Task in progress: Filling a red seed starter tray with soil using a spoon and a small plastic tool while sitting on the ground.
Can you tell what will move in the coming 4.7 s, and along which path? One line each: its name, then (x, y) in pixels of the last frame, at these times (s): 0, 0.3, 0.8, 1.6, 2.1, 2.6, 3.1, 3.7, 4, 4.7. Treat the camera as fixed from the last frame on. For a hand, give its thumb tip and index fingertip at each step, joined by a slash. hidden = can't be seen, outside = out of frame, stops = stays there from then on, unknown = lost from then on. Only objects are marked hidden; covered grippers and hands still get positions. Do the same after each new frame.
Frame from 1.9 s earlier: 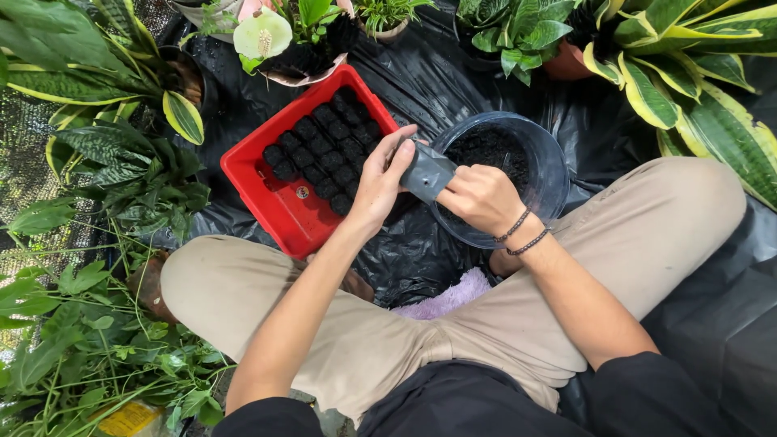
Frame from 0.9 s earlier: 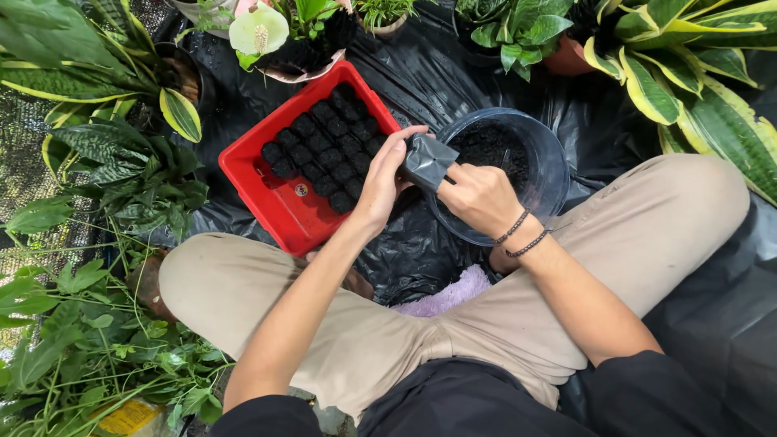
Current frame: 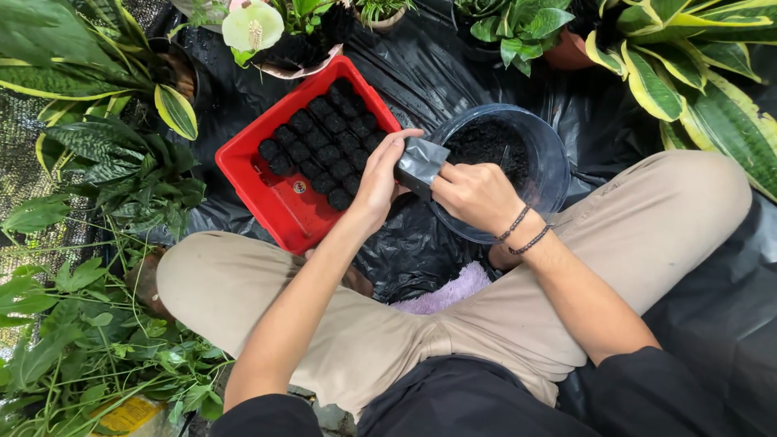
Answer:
small black plastic seedling bag: (420, 166) (402, 154) (420, 159) (425, 168) (439, 181) (436, 185) (430, 167) stops
left hand: (401, 140)/(419, 132) (387, 130)/(408, 123) (400, 137)/(427, 124) (402, 146)/(434, 130) (438, 212)/(450, 137) (452, 210)/(460, 159) (435, 195)/(439, 146) (440, 194)/(440, 144) stops
right hand: (429, 178)/(434, 180) (464, 136)/(463, 137) (491, 174)/(478, 152) (463, 160)/(472, 168) (468, 166)/(477, 176) (459, 169)/(466, 177) (505, 157)/(497, 130) (505, 151)/(505, 150) (506, 155)/(505, 156) (490, 175)/(492, 176)

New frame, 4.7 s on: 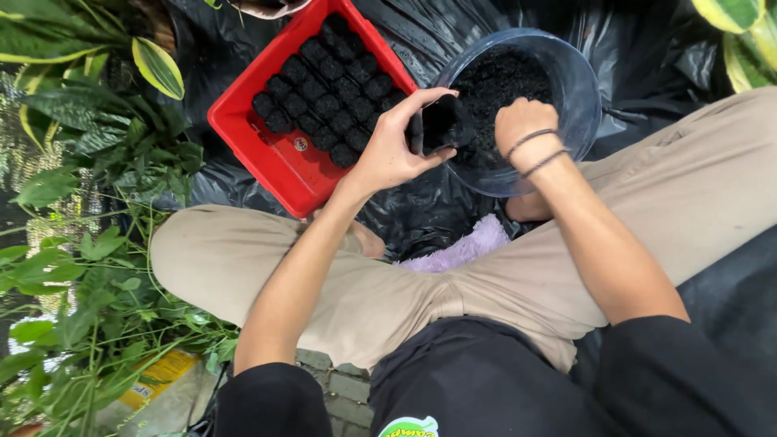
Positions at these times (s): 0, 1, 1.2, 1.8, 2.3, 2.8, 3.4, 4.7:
small black plastic seedling bag: (439, 125) (431, 122) (430, 124) (435, 123) (431, 122) (425, 121) (421, 123) (459, 106)
metal spoon: hidden (479, 149) (474, 137) hidden hidden hidden (506, 94) (490, 106)
left hand: (454, 150)/(454, 90) (444, 147)/(444, 88) (444, 148)/(444, 90) (441, 153)/(445, 93) (438, 151)/(441, 93) (435, 149)/(434, 89) (417, 145)/(421, 94) (474, 139)/(474, 76)
right hand: (513, 120)/(515, 122) (501, 124)/(503, 128) (495, 119)/(496, 121) (530, 85)/(535, 84) (502, 84)/(511, 90) (486, 84)/(480, 97) (531, 71)/(519, 81) (499, 129)/(491, 124)

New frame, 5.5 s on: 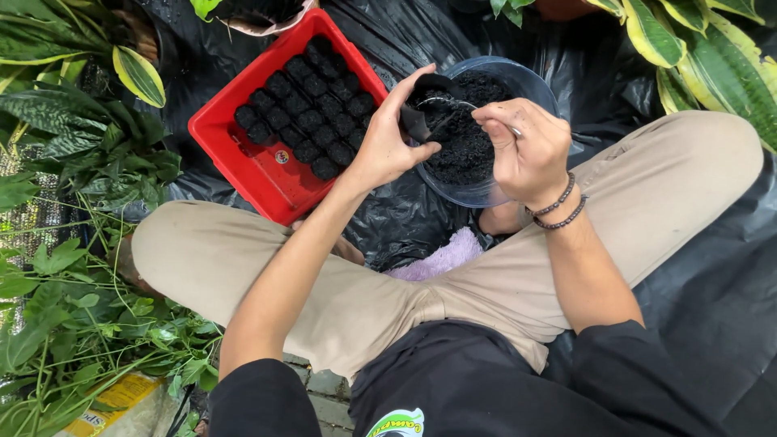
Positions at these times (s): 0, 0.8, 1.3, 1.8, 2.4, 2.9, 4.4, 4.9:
small black plastic seedling bag: (429, 108) (427, 117) (426, 121) (428, 121) (423, 124) stops
metal spoon: (464, 104) (460, 110) (461, 110) (463, 115) (463, 111) (464, 117) stops
left hand: (432, 151)/(431, 67) (435, 156)/(435, 85) (428, 153)/(434, 90) (431, 150)/(438, 87) (439, 148)/(439, 88) (441, 145)/(437, 96) (445, 151)/(431, 89) (446, 147)/(429, 83)
right hand: (486, 116)/(479, 113) (491, 114)/(481, 114) (498, 104)/(486, 110) (498, 103)/(488, 110) (514, 96)/(490, 110) (507, 96)/(488, 113) (493, 103)/(477, 116) (506, 100)/(487, 115)

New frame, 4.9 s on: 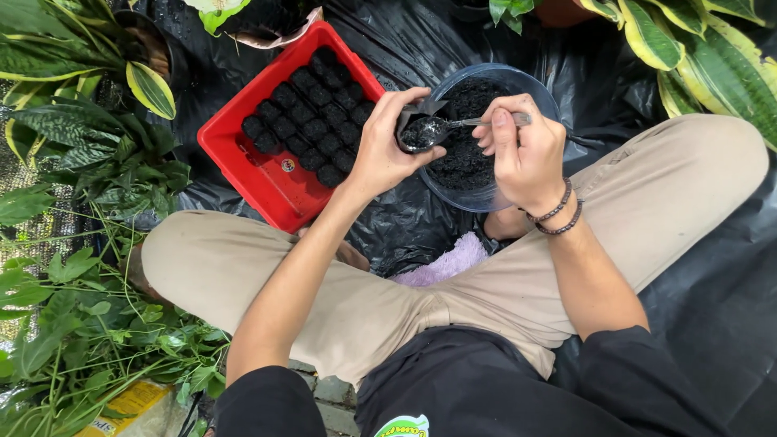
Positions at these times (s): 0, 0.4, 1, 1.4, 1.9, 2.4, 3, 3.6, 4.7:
small black plastic seedling bag: (419, 127) (422, 131) (427, 131) (419, 129) (411, 128) (399, 106) (394, 106) (401, 109) (433, 138)
metal spoon: (459, 124) (461, 126) (465, 121) (467, 121) (478, 108) hidden hidden hidden (520, 117)
left hand: (447, 151)/(429, 89) (447, 157)/(435, 91) (442, 165)/(432, 84) (436, 159)/(420, 105) (427, 148)/(419, 103) (409, 132)/(399, 80) (396, 131)/(389, 79) (397, 134)/(394, 86) (433, 158)/(434, 110)
right hand: (504, 104)/(486, 120) (502, 110)/(485, 122) (497, 113)/(487, 115) (500, 110)/(492, 113) (525, 92)/(513, 98) (456, 154)/(460, 154) (499, 121)/(505, 118) (490, 105)/(487, 107) (586, 87)/(550, 103)

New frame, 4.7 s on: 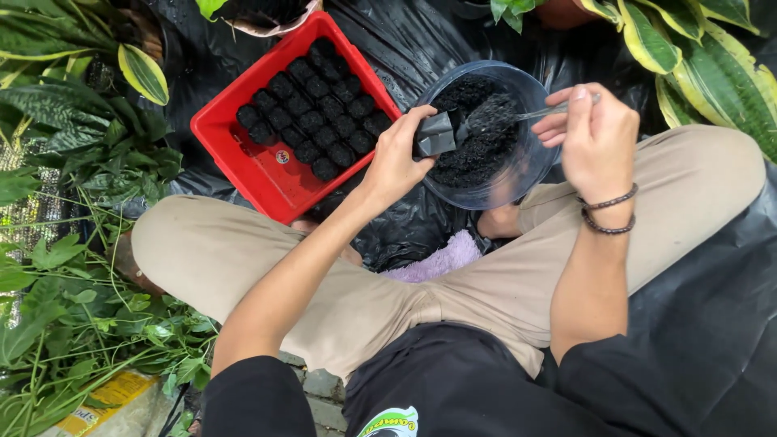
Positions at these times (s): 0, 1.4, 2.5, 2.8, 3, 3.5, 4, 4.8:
metal spoon: (522, 117) (503, 100) (476, 125) (468, 129) stops
left hand: (434, 155)/(437, 106) (447, 148)/(438, 97) (449, 155)/(443, 101) (450, 153)/(437, 98) (450, 154)/(441, 100) (449, 157)/(441, 104) (454, 169)/(445, 114) (455, 170)/(448, 120)
right hand: (589, 88)/(553, 103) (568, 124)/(530, 115) (538, 116)/(506, 130) (522, 116)/(495, 131) (526, 117)/(496, 135) (532, 115)/(501, 132) (529, 110)/(499, 129) (519, 108)/(497, 131)

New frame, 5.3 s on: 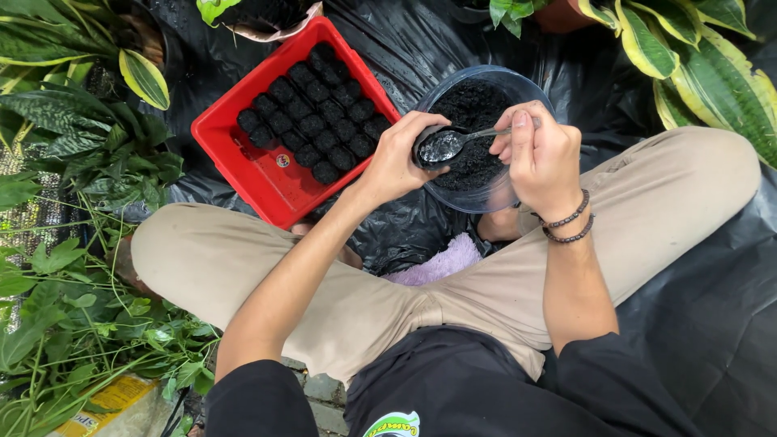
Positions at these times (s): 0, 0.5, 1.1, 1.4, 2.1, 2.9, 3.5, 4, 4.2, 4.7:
small black plastic seedling bag: (435, 148) (433, 146) (434, 149) (434, 154) (432, 144) (431, 147) (429, 147) (432, 148) (429, 153) (418, 136)
metal spoon: (474, 135) (474, 134) (476, 133) (471, 137) (474, 132) (472, 133) (467, 134) (472, 133) (468, 138) (494, 107)
left hand: (450, 168)/(449, 121) (439, 166)/(448, 120) (452, 178)/(448, 126) (452, 184)/(450, 122) (442, 175)/(444, 114) (448, 176)/(440, 117) (448, 171)/(446, 124) (444, 176)/(449, 120) (448, 180)/(447, 123) (434, 168)/(428, 108)
right hand: (523, 108)/(499, 132) (525, 109)/(499, 131) (529, 107)/(505, 130) (523, 110)/(498, 134) (528, 108)/(504, 130) (522, 108)/(498, 128) (522, 108)/(493, 131) (526, 107)/(499, 128) (522, 112)/(495, 134) (585, 102)/(544, 110)

